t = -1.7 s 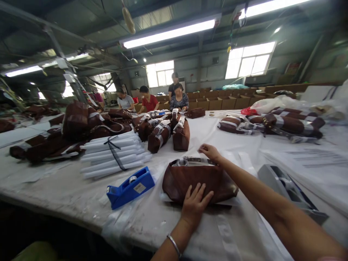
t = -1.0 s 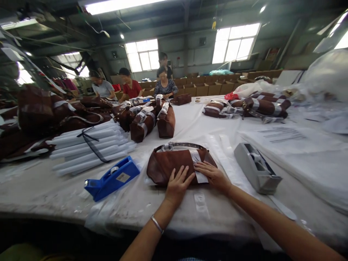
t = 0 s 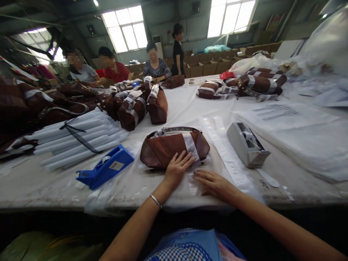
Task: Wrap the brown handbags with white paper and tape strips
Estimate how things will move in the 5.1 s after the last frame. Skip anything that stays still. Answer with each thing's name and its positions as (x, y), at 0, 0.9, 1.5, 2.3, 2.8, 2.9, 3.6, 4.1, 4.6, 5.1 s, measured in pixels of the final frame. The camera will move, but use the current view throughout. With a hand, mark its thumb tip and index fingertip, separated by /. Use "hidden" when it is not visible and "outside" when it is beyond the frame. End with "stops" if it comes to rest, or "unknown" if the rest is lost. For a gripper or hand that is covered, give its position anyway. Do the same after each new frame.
left hand: (186, 165)/(195, 158) (186, 165)/(195, 158) (187, 165)/(195, 158) (185, 165)/(194, 158) (188, 167)/(193, 159) (188, 167)/(193, 161) (187, 166)/(191, 163) (184, 164)/(194, 153) (181, 165)/(193, 150) (180, 165)/(194, 149)
right hand: (201, 192)/(193, 179) (198, 176)/(192, 174) (202, 176)/(192, 171) (207, 184)/(194, 184) (200, 160)/(191, 160) (198, 154)/(189, 154) (192, 149)/(189, 149) (188, 144)/(192, 141) (247, 140)/(249, 136) (262, 140)/(260, 141)

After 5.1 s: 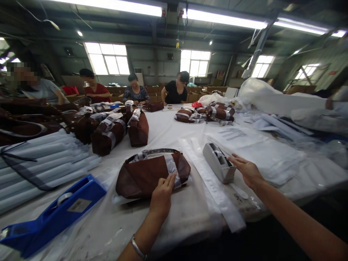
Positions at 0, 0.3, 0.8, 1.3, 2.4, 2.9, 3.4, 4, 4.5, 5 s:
brown leather handbag: (153, 175) (153, 175) (151, 175) (152, 174) (153, 173) (155, 174) (155, 174) (155, 170) (153, 165) (154, 170)
white paper strip: (172, 169) (172, 168) (173, 167) (164, 166) (164, 166) (171, 179) (166, 167) stops
piece of clear tape: (227, 158) (234, 176) (237, 182) (182, 170) (166, 153) hidden hidden hidden hidden hidden
left hand: (163, 191)/(176, 171) (164, 190)/(176, 171) (165, 189)/(176, 171) (166, 190)/(174, 173) (165, 188)/(173, 174) (141, 190)/(148, 181) (133, 196)/(144, 185) (133, 207)/(139, 184) (129, 198)/(138, 181) (130, 202)/(142, 183)
right hand: (229, 157)/(228, 158) (239, 172)/(235, 173) (245, 186)/(238, 183) (184, 172)/(185, 172) (163, 150)/(161, 144) (157, 166)/(156, 156) (161, 185)/(161, 192) (154, 193)/(156, 191) (155, 194)/(150, 190) (213, 188)/(209, 179)

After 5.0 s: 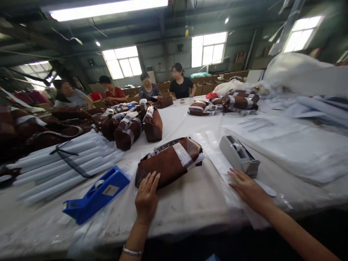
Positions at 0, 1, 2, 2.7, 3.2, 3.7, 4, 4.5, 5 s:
brown leather handbag: (169, 163) (165, 161) (178, 161) (182, 165) (181, 166) (186, 166) (186, 169) stops
white paper strip: (231, 181) (213, 184) (173, 194) hidden hidden hidden (158, 155) (162, 150) (163, 149)
left hand: (149, 190)/(158, 174) (149, 186)/(153, 172) (162, 178)/(170, 170) (172, 183)/(176, 178) (173, 183)/(176, 179) (171, 186)/(176, 179) stops
right hand: (230, 183)/(226, 173) (199, 175)/(201, 163) (172, 193)/(169, 191) (159, 158)/(157, 160) (165, 156)/(162, 160) (162, 156)/(160, 161) (163, 155)/(162, 159) (161, 143)/(161, 139) (158, 148)/(161, 143)

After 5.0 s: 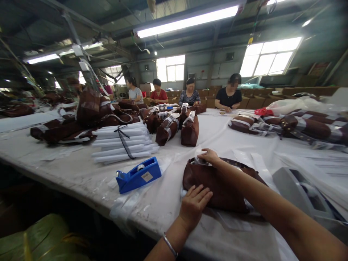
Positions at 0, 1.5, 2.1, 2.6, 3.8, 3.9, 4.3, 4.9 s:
white paper strip: (200, 157) (203, 176) (203, 175) (203, 176) (205, 175) (206, 176) (206, 178) (208, 181)
left hand: (206, 199)/(213, 194) (195, 203)/(205, 194) (196, 202)/(205, 193) (195, 199)/(209, 192) (202, 193)/(212, 186) (202, 196)/(212, 187) (202, 198)/(213, 189) (203, 207)/(214, 197)
right hand: (195, 154)/(198, 150) (210, 189)/(203, 187) (211, 195)/(204, 191) (244, 217)/(239, 208) outside/(217, 256) outside/(210, 253) outside/(214, 256) outside/(220, 251)

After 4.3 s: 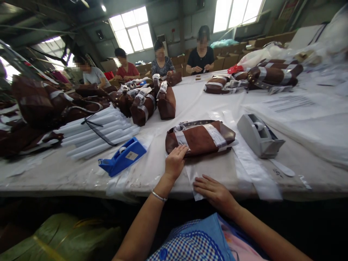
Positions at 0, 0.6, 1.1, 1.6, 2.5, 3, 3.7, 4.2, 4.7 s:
white paper strip: (182, 140) (183, 142) (183, 145) (182, 146) (184, 148) (184, 146) stops
piece of clear tape: hidden hidden hidden hidden hidden hidden (271, 134) (278, 158) (280, 156)
left hand: (182, 157)/(189, 147) (184, 162)/(191, 153) (184, 165)/(190, 159) (186, 166)/(190, 161) (187, 163)/(188, 153) (186, 161)/(186, 148) stops
right hand: (203, 191)/(193, 189) (204, 187)/(194, 185) (205, 179)/(194, 179) (196, 153)/(187, 154) (181, 143)/(183, 141) (192, 135)/(190, 132) (268, 130)/(268, 133) (284, 151)/(282, 152) (298, 161)/(281, 155)

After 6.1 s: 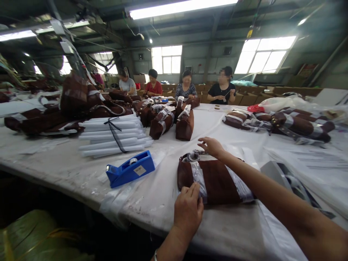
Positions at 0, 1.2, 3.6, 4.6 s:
brown leather handbag: (215, 181) (203, 168) (306, 127) (306, 127)
brown leather handbag: (185, 124) (185, 124) (190, 127) (201, 203)
white paper strip: (199, 179) (187, 172) hidden hidden
left hand: (198, 199)/(200, 184) (173, 160)/(161, 153) (170, 185)/(171, 183) (196, 243)/(199, 192)
right hand: (197, 147)/(196, 144) (256, 166)/(249, 154) (200, 116)/(200, 117) (230, 239)/(214, 194)

